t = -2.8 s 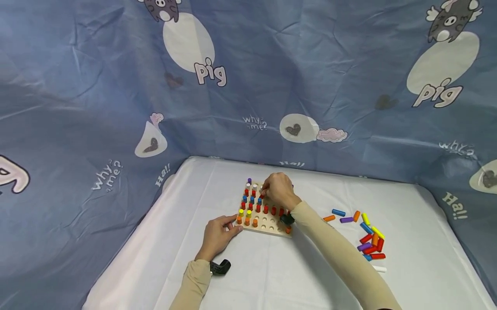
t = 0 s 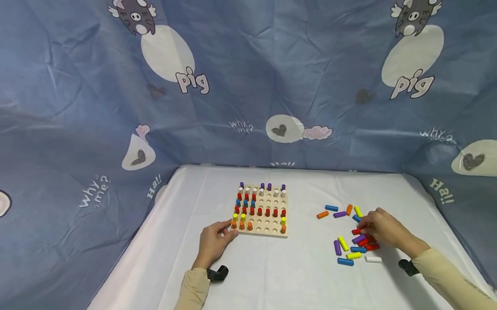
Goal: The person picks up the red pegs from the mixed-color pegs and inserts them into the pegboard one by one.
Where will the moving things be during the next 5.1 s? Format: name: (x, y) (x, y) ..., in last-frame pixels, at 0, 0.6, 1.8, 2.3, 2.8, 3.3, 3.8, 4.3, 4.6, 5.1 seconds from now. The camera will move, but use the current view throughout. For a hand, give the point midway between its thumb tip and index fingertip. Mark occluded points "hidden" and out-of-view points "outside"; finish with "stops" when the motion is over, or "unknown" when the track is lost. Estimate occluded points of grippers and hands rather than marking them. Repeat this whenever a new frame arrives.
red peg: (357, 231) (352, 220) (302, 187) (278, 184) (264, 191) (261, 199) (261, 198) hidden hidden hidden
right hand: (355, 232) (352, 222) (299, 184) (274, 179) (260, 184) (256, 194) stops

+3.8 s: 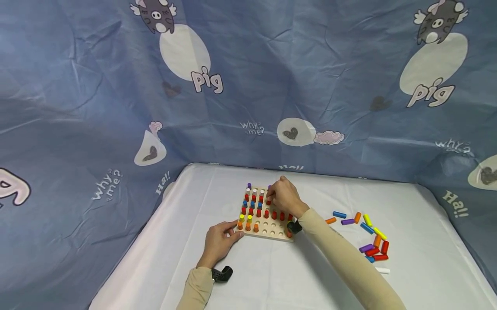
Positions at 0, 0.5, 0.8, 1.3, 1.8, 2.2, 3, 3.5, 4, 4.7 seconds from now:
red peg: (385, 247) (385, 247) (385, 247) (385, 247) (385, 247) (385, 247) (388, 246) (388, 245) (381, 221) (334, 201)
right hand: (263, 197) (260, 199) (262, 199) (261, 197) (309, 196) (376, 220) (380, 246) (383, 248) (376, 224) (334, 200)

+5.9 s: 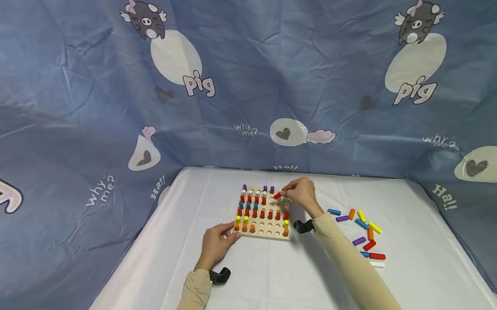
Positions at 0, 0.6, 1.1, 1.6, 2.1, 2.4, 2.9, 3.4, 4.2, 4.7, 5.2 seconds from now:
right hand: (277, 192) (271, 198) (269, 198) (264, 194) (264, 194) (264, 193) (266, 195) (265, 196) (367, 233) (365, 242) (367, 243)

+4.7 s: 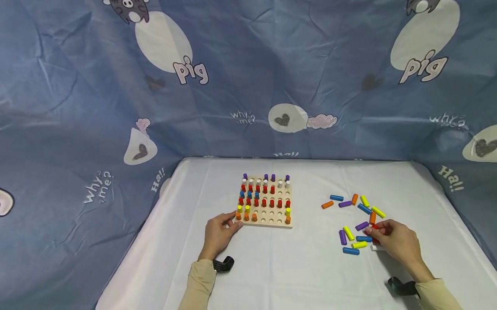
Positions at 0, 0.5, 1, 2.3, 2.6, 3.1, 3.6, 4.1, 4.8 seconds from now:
red peg: (375, 228) (368, 231) (361, 214) (302, 176) (291, 174) (282, 181) (281, 191) stops
right hand: (368, 229) (370, 230) (360, 209) (300, 172) (288, 170) (279, 176) (275, 188) (275, 188) (272, 190)

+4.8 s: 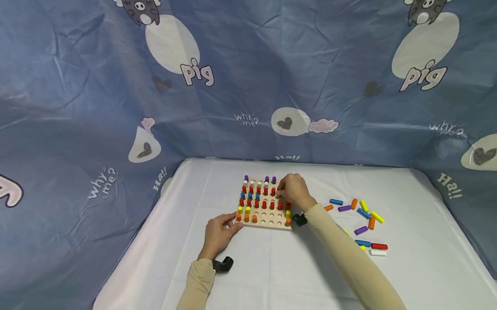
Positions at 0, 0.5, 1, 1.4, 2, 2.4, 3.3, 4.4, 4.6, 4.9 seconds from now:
red peg: (380, 246) (380, 246) (380, 246) (380, 246) (380, 246) (379, 247) (374, 225) (306, 191) (299, 191) (290, 192)
right hand: (272, 192) (273, 191) (319, 189) (368, 208) (377, 243) (375, 246) (374, 222) (304, 188) (297, 187) (288, 187)

